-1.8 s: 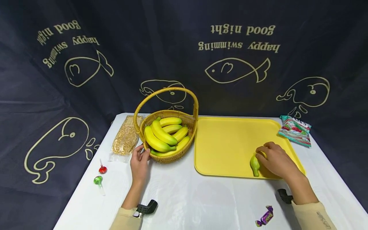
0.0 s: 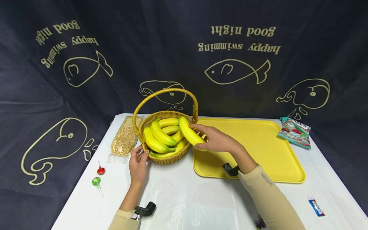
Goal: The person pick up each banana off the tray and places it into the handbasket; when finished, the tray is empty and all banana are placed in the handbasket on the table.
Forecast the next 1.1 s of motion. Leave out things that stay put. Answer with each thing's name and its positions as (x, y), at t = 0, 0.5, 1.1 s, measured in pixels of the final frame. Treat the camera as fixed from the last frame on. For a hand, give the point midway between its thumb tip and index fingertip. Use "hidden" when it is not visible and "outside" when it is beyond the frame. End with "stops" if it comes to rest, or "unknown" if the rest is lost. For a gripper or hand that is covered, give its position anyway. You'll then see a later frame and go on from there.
yellow banana: (190, 134) (175, 126) (170, 128)
right hand: (192, 137) (173, 122) (166, 124)

